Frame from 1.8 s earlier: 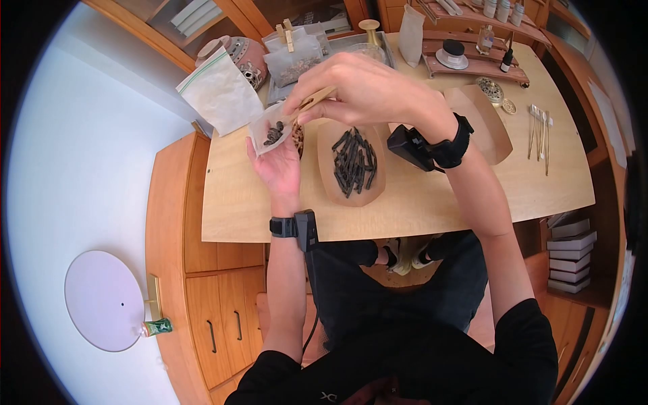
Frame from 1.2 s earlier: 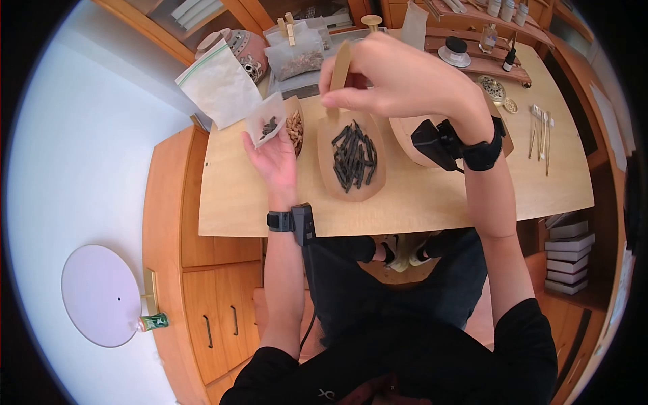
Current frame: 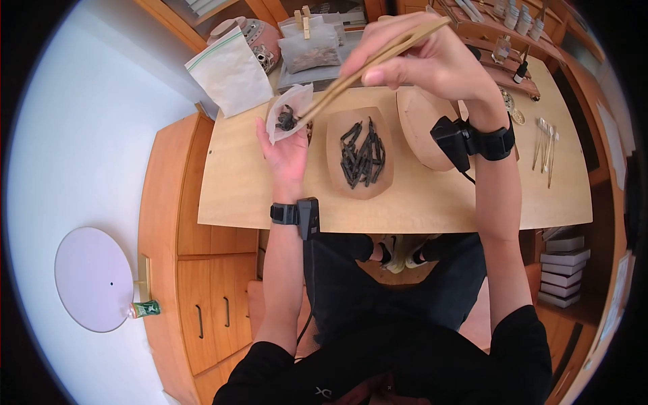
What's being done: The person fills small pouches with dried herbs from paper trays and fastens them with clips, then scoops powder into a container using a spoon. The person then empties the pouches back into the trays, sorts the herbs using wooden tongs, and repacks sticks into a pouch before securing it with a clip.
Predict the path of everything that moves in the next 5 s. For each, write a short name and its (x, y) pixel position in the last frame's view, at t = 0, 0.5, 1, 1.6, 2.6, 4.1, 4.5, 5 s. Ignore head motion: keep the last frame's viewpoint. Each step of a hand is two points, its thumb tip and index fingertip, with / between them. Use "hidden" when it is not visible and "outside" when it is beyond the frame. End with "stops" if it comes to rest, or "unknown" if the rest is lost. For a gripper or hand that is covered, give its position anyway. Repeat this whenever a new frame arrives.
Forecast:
small translucent white pouch: (289, 113) (296, 116) (284, 114) (285, 115) (292, 116) (293, 111) (305, 117) (294, 113)
wooden tongs: (367, 69) (350, 80) (353, 105) (357, 101) (325, 92) (368, 72) (356, 76) (342, 60)
short dark herb stick: (350, 131) (350, 131) (350, 131) (351, 134) (307, 104) hidden hidden hidden
long dark herb stick: hidden hidden hidden hidden hidden (347, 114) (339, 132) (318, 111)
right hand: (367, 80)/(350, 76) (345, 95)/(335, 84) (356, 113)/(353, 107) (359, 113)/(358, 108) (327, 106)/(326, 96) (364, 89)/(367, 79) (345, 70)/(363, 80) (333, 57)/(351, 72)

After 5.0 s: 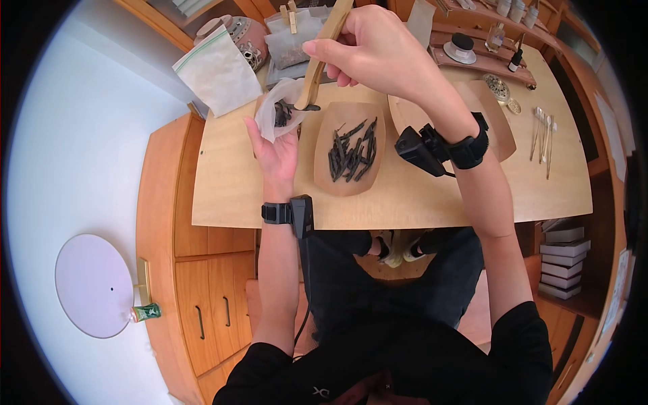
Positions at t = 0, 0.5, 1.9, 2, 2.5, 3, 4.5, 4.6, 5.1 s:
small translucent white pouch: (280, 109) (274, 108) (275, 106) (275, 106) (280, 113) (275, 114) (273, 115) stops
wooden tongs: (322, 53) (311, 48) (319, 75) (322, 71) (319, 55) (301, 64) (336, 115) (334, 118) (338, 102)
long dark herb stick: (300, 107) (294, 110) (289, 108) (288, 110) (284, 110) hidden hidden hidden hidden
left hand: (241, 122)/(268, 98) (236, 120)/(264, 94) (236, 121)/(261, 97) (237, 121)/(261, 98) (238, 122)/(268, 97) (228, 135)/(256, 91) (235, 121)/(271, 93) (233, 122)/(269, 91) (236, 122)/(265, 95)
right hand: (312, 50)/(333, 65) (299, 56)/(330, 63) (308, 85)/(337, 91) (309, 78)/(334, 89) (308, 54)/(325, 66) (287, 67)/(299, 79) (346, 118)/(340, 111) (346, 124)/(339, 118) (352, 118)/(351, 113)

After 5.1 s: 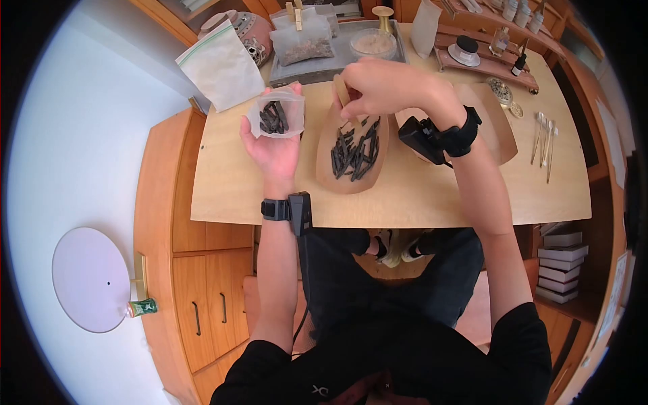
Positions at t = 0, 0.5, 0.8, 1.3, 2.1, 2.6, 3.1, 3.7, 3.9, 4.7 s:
wooden tongs: (343, 99) (347, 90) (355, 66) (349, 94) (350, 36) (295, 92) (336, 99) (338, 80) (336, 94) (334, 63)
knobbly dark herb stick: (357, 128) (357, 128) (357, 128) (353, 128) (286, 92) (272, 110) hidden hidden hidden hidden
right hand: (356, 116)/(355, 111) (349, 104)/(358, 92) (353, 82)/(364, 74) (350, 107)/(357, 97) (316, 65)/(333, 55) (288, 109)/(286, 94) (343, 117)/(349, 105) (342, 98)/(351, 87) (336, 107)/(343, 96) (325, 89)/(337, 78)

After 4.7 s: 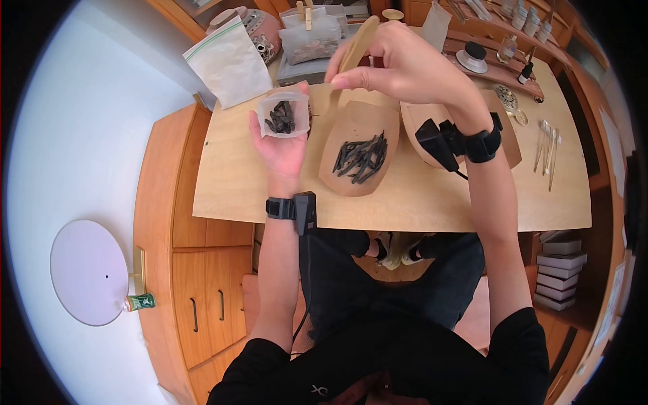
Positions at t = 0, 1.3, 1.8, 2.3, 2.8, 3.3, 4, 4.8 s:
wooden tongs: (348, 64) (343, 121) (339, 122) (348, 81) (302, 103) (333, 60) (349, 112) (303, 90)
short dark herb stick: hidden (345, 157) (345, 157) (328, 132) (285, 112) hidden hidden hidden
right hand: (339, 90)/(350, 80) (344, 135)/(355, 120) (341, 140)/(349, 128) (345, 100)/(354, 89) (304, 111)/(311, 106) (314, 85)/(333, 72) (349, 124)/(362, 108) (296, 102)/(300, 87)

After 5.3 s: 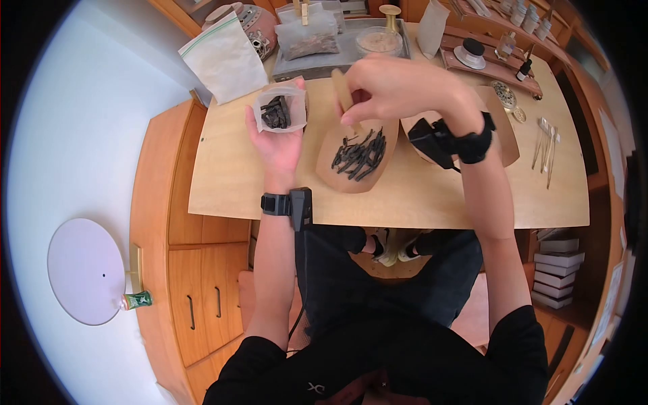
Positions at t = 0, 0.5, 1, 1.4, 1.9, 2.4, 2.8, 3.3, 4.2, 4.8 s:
wooden tongs: (344, 101) (341, 96) (356, 51) (303, 74) (302, 73) (345, 84) (338, 105) (337, 100) (325, 130) (337, 91)
long thin dark herb stick: hidden (343, 140) (316, 108) (300, 111) (297, 109) hidden hidden hidden hidden hidden
right hand: (350, 120)/(360, 104) (343, 116)/(357, 100) (337, 71)/(342, 66) (300, 90)/(324, 88) (293, 82)/(315, 80) (337, 97)/(342, 88) (340, 121)/(355, 105) (339, 120)/(355, 105) (329, 142)/(342, 126) (334, 115)/(349, 101)

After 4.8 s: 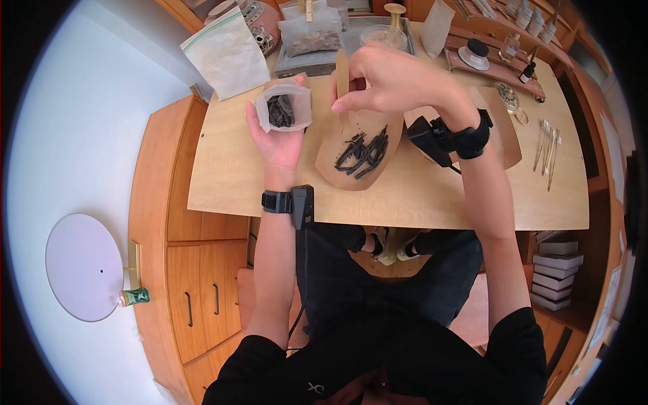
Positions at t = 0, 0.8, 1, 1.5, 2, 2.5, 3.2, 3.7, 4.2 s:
wooden tongs: (342, 87) (344, 102) (357, 69) (302, 73) (308, 71) (300, 85) (349, 64) (343, 110) (355, 110)
curved dark herb stick: hidden (338, 145) (323, 130) (285, 109) (275, 106) hidden hidden hidden hidden
right hand: (339, 112)/(354, 98) (345, 122)/(362, 103) (349, 98)/(358, 87) (295, 87)/(312, 82) (301, 85)/(306, 76) (293, 98)/(293, 85) (334, 86)/(346, 73) (359, 134)/(363, 122) (360, 122)/(371, 108)

